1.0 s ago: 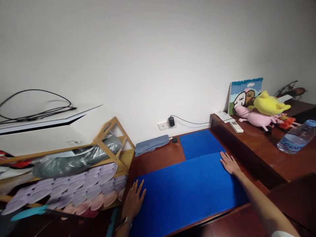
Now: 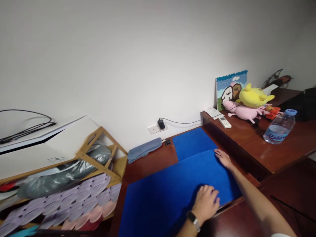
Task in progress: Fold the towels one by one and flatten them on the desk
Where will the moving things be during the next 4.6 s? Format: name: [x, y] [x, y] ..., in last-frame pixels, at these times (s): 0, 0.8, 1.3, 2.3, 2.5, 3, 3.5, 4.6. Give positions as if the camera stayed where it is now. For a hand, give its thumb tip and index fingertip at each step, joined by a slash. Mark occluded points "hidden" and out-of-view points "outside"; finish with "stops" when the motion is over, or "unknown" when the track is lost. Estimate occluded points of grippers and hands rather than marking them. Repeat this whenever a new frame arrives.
bright blue towel: [175, 192] [174, 201] [160, 219] [152, 221] [154, 221] [125, 233] outside outside
left hand: [217, 200]/[219, 193] [233, 199]/[235, 195] [175, 226]/[171, 222] outside outside outside outside outside
right hand: [216, 154]/[213, 152] [213, 150]/[212, 150] [169, 156]/[166, 157] unknown

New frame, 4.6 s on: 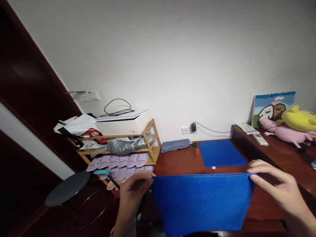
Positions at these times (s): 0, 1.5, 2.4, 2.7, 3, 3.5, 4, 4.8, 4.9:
bright blue towel: [202, 203] [190, 189] [187, 190] stops
left hand: [152, 176]/[149, 177] [181, 190]/[177, 184] [178, 194]/[177, 184] [180, 190]/[180, 180] [188, 181]/[188, 173] [185, 172]/[183, 165] [172, 172]/[171, 166] [176, 174]/[175, 166] [174, 174]/[173, 166]
right hand: [249, 176]/[248, 174] [191, 172]/[189, 165] [200, 176]/[201, 169] [200, 172]/[202, 166] stops

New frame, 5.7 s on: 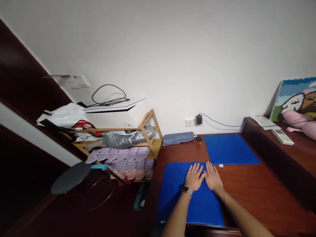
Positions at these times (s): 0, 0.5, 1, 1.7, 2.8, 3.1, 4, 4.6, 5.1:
left hand: [202, 173]/[201, 164] [171, 171]/[170, 163] [184, 195]/[184, 182] [195, 187]/[193, 175] [191, 205]/[188, 189] [170, 209]/[169, 194] [188, 187]/[188, 175] [172, 170]/[170, 162] [171, 169]/[169, 162]
right hand: [206, 171]/[206, 163] [205, 169]/[207, 161] [209, 187]/[210, 177] [208, 187]/[209, 176] [211, 206]/[212, 191] [212, 207]/[212, 192] [204, 170]/[206, 162] [204, 171]/[206, 163] [206, 178]/[208, 169]

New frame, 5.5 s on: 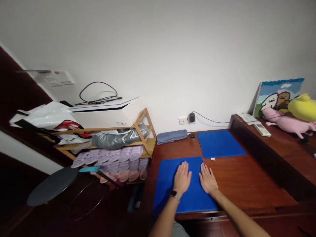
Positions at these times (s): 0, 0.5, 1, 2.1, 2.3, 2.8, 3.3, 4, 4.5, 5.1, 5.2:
left hand: [189, 173]/[187, 163] [167, 183]/[165, 173] [166, 183]/[164, 172] [166, 199]/[163, 186] [166, 199]/[163, 186] [179, 180]/[178, 170] [178, 167]/[175, 160] [166, 168]/[166, 161] [188, 171]/[186, 162] [167, 173]/[164, 165] [165, 172]/[163, 165]
right hand: [200, 174]/[201, 165] [200, 174]/[202, 166] [203, 190]/[204, 178] [203, 187]/[204, 176] [200, 171]/[201, 163] [198, 165]/[199, 158] [198, 166]/[199, 158] [198, 165]/[198, 158] [198, 166]/[199, 158] [200, 171]/[201, 163] [200, 177]/[201, 167]

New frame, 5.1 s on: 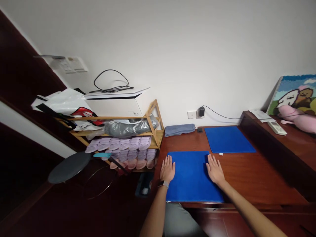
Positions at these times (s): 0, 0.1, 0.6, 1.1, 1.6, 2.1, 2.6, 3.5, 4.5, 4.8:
bright blue towel: [192, 175] [192, 175] [192, 175] [192, 175] [192, 175] [192, 175] [192, 175] [192, 175] [201, 188] [226, 217]
left hand: [174, 162]/[172, 155] [173, 162]/[171, 155] [192, 178]/[193, 167] [192, 176]/[193, 171] [203, 178]/[202, 168] [186, 175]/[186, 170] [177, 178]/[175, 168] [199, 186]/[197, 174] [166, 204]/[168, 198] [179, 193]/[177, 190]
right hand: [207, 163]/[208, 155] [207, 168]/[208, 160] [207, 171]/[208, 162] [182, 208]/[182, 200] [192, 224]/[193, 220] [205, 192]/[201, 186] [210, 177]/[210, 167] [209, 179]/[209, 169] [239, 202]/[229, 195] [276, 195]/[265, 189]

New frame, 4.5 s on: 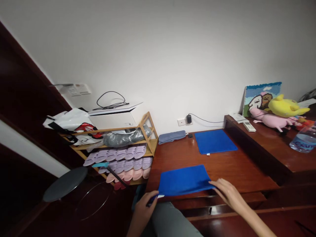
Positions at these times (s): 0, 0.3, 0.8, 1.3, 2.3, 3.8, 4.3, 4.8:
bright blue towel: [185, 181] [197, 194] [212, 132] [211, 138] [214, 140] stops
grey-blue towel: [172, 137] [172, 137] [172, 137] [172, 137] [172, 137] [166, 143] [166, 144] [166, 149]
left hand: [156, 197]/[159, 194] [163, 182]/[163, 181] [192, 125]/[192, 125] [201, 146]/[204, 146] [160, 170]/[162, 164] [159, 171]/[161, 165] [159, 172]/[161, 165] [163, 164]/[159, 159]
right hand: [215, 188]/[208, 184] [232, 173]/[227, 172] [234, 119]/[232, 119] [235, 142]/[231, 141] [209, 151]/[209, 146] [170, 142]/[168, 143] [165, 151]/[164, 151] [163, 127]/[167, 127]

